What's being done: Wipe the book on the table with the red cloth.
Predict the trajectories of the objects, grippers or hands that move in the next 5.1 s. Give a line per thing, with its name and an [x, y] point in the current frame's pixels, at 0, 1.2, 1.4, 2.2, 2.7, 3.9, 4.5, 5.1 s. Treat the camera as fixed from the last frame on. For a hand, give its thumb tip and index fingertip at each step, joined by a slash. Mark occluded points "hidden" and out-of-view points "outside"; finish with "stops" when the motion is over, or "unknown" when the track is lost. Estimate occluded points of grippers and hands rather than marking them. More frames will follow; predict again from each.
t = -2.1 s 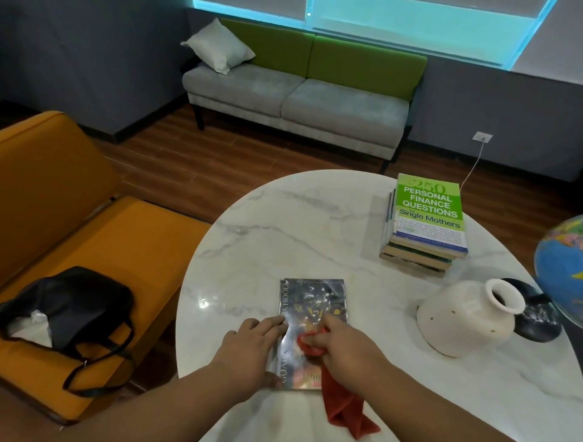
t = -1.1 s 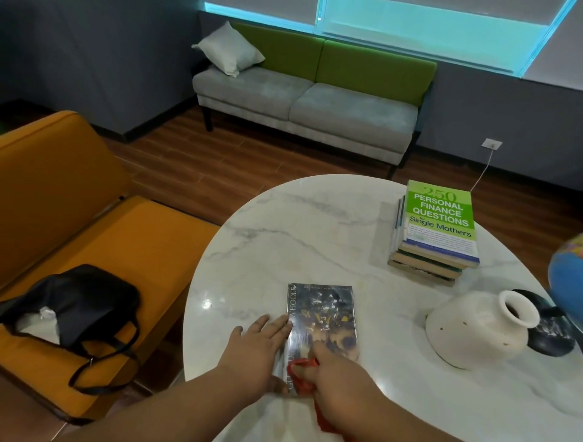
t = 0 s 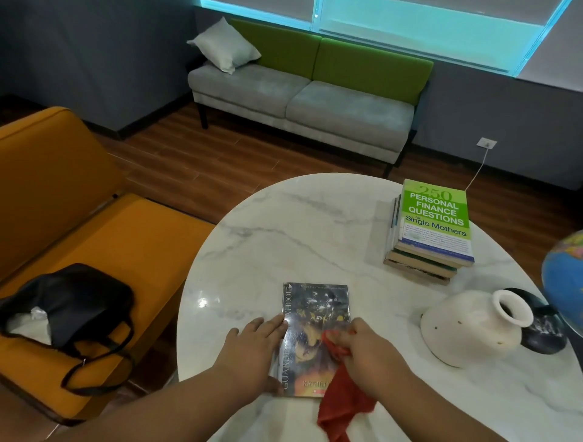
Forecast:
red cloth: [342, 398] [349, 377] [354, 366] [351, 359] [347, 352] [338, 374] [347, 388] [356, 403]
left hand: [285, 381]/[289, 314] [288, 371]/[289, 312] [286, 372]/[292, 300] stops
right hand: [323, 346]/[332, 338] [332, 323]/[341, 323] [341, 306]/[344, 303] [329, 302]/[334, 297] [318, 294]/[324, 292] [317, 321]/[306, 307] unknown

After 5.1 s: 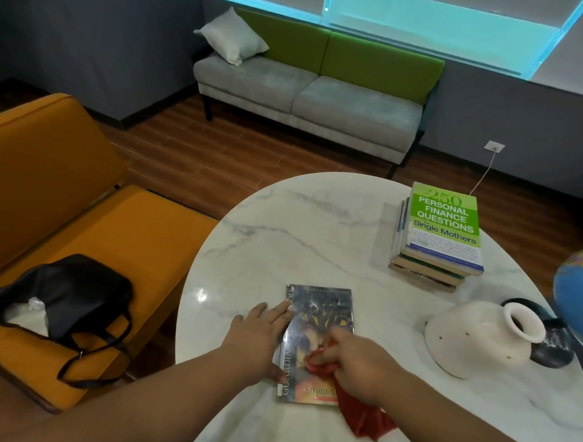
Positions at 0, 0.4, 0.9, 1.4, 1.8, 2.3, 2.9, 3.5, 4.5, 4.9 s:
red cloth: [358, 412] [348, 413] [356, 375] [344, 369] [345, 366] [358, 356] [341, 364] [337, 358] [294, 371] [294, 387]
left hand: [287, 374]/[293, 303] [287, 375]/[294, 304] [287, 377]/[293, 304] [287, 377]/[292, 304] [287, 376]/[292, 303] [287, 372]/[292, 301] [288, 370]/[278, 301] [288, 369]/[279, 298] [289, 369]/[289, 310] [288, 391]/[287, 313]
right hand: [313, 362]/[309, 350] [299, 364]/[288, 353] [336, 311]/[336, 304] [316, 314]/[308, 294] [313, 318]/[303, 309] [329, 310]/[334, 304] [296, 319]/[300, 314] [301, 312]/[288, 294] [296, 371]/[278, 358] [299, 393]/[278, 376]

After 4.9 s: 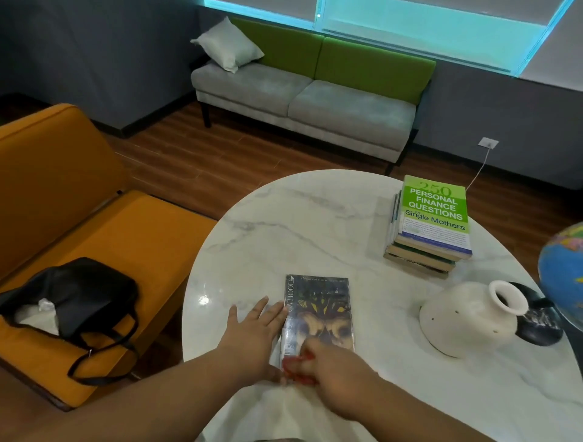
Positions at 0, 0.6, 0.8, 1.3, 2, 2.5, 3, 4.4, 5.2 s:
dark paperback book with owl cover: [317, 326] [317, 326] [317, 326] [317, 326] [316, 328] [313, 324] [318, 324] [385, 245] [445, 204]
red cloth: [295, 368] [362, 409] [363, 430] [323, 376] [359, 405] [349, 371] [365, 377] [414, 361] [473, 269]
left hand: [289, 373]/[287, 301] [290, 374]/[287, 302] [290, 373]/[288, 304] [288, 374]/[287, 304] [292, 339]/[283, 332] [295, 350]/[280, 329] [290, 351]/[278, 325] [354, 267]/[360, 245] [405, 224]/[413, 214]
right hand: [300, 373]/[280, 359] [343, 364]/[324, 343] [338, 389]/[317, 366] [314, 382]/[306, 366] [331, 349]/[317, 331] [318, 314]/[318, 309] [357, 343]/[357, 318] [404, 296]/[395, 293] [470, 235]/[475, 245]

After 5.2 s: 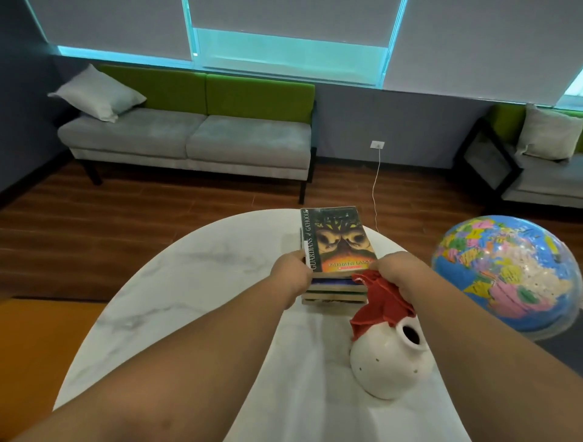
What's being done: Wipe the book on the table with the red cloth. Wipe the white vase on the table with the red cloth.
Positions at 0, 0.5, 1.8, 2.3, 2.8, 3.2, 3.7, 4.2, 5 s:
red cloth: [380, 303] [378, 308] outside [358, 428] [310, 403] [308, 421] outside [344, 441] outside
white ceramic vase: [391, 356] [391, 356] [371, 379] [309, 373] [313, 361] [314, 367] [310, 380] [300, 386] [312, 397]
left hand: [307, 271]/[314, 255] [310, 271]/[305, 249] [393, 355]/[378, 332] [302, 392]/[282, 373] [289, 411]/[267, 395] [295, 422]/[272, 404] [281, 417]/[258, 409] [279, 420]/[259, 409] [308, 440]/[292, 404]
right hand: [368, 266]/[374, 278] [365, 272]/[374, 281] [484, 373]/[471, 390] [359, 399]/[352, 371] [309, 425]/[291, 399] [306, 428]/[286, 405] outside/[300, 436] [346, 404]/[332, 386] [339, 378]/[321, 358]

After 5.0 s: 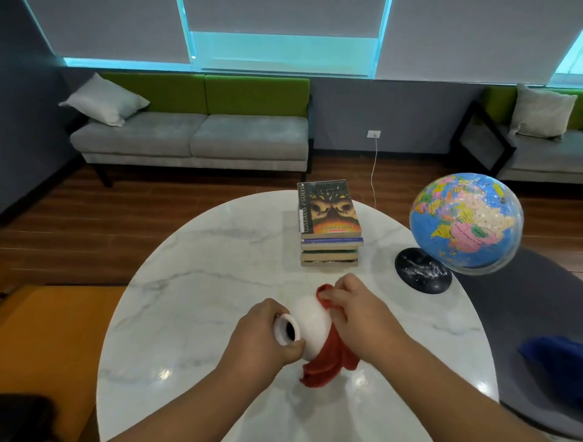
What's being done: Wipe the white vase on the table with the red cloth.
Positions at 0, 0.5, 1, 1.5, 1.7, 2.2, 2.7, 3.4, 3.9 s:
red cloth: [330, 351] [315, 359] [309, 367] [331, 348] [346, 341] [334, 347] [321, 349] [324, 358] [305, 351]
white ceramic vase: [309, 324] [296, 328] [295, 332] [301, 328] [307, 325] [305, 316] [301, 310] [302, 323] [321, 311]
left hand: [304, 341]/[290, 318] [285, 350]/[275, 322] [275, 364]/[266, 340] [279, 357]/[269, 335] [280, 355]/[271, 333] [279, 336]/[266, 331] [278, 331]/[265, 332] [292, 345]/[276, 325] [301, 342]/[280, 317]
right hand: [327, 300]/[313, 288] [309, 316]/[297, 306] [311, 337]/[295, 317] [326, 317]/[314, 302] [350, 301]/[340, 290] [344, 314]/[341, 290] [336, 318]/[336, 289] [328, 316]/[316, 299] [302, 343]/[285, 313]

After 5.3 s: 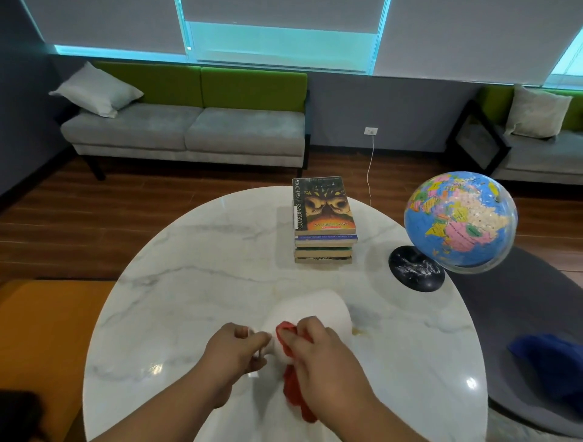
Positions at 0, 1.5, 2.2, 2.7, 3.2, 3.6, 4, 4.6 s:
red cloth: [292, 375] [331, 370] [307, 386] [315, 387] [320, 364] [330, 367] [333, 378] [305, 363]
white ceramic vase: [312, 315] [309, 332] [329, 316] [332, 317] [307, 328] [314, 327] [309, 339] [328, 325]
left hand: [265, 339]/[259, 355] [294, 350]/[279, 324] [294, 347]/[285, 327] [297, 349]/[290, 331] [291, 335]/[276, 325] [305, 343]/[292, 319] [312, 358]/[302, 327] [291, 356]/[280, 332]
right hand: [286, 357]/[274, 319] [334, 322]/[322, 299] [293, 343]/[282, 310] [298, 338]/[282, 314] [337, 313]/[328, 291] [335, 303]/[323, 286] [315, 310]/[302, 304] [306, 362]/[288, 334]

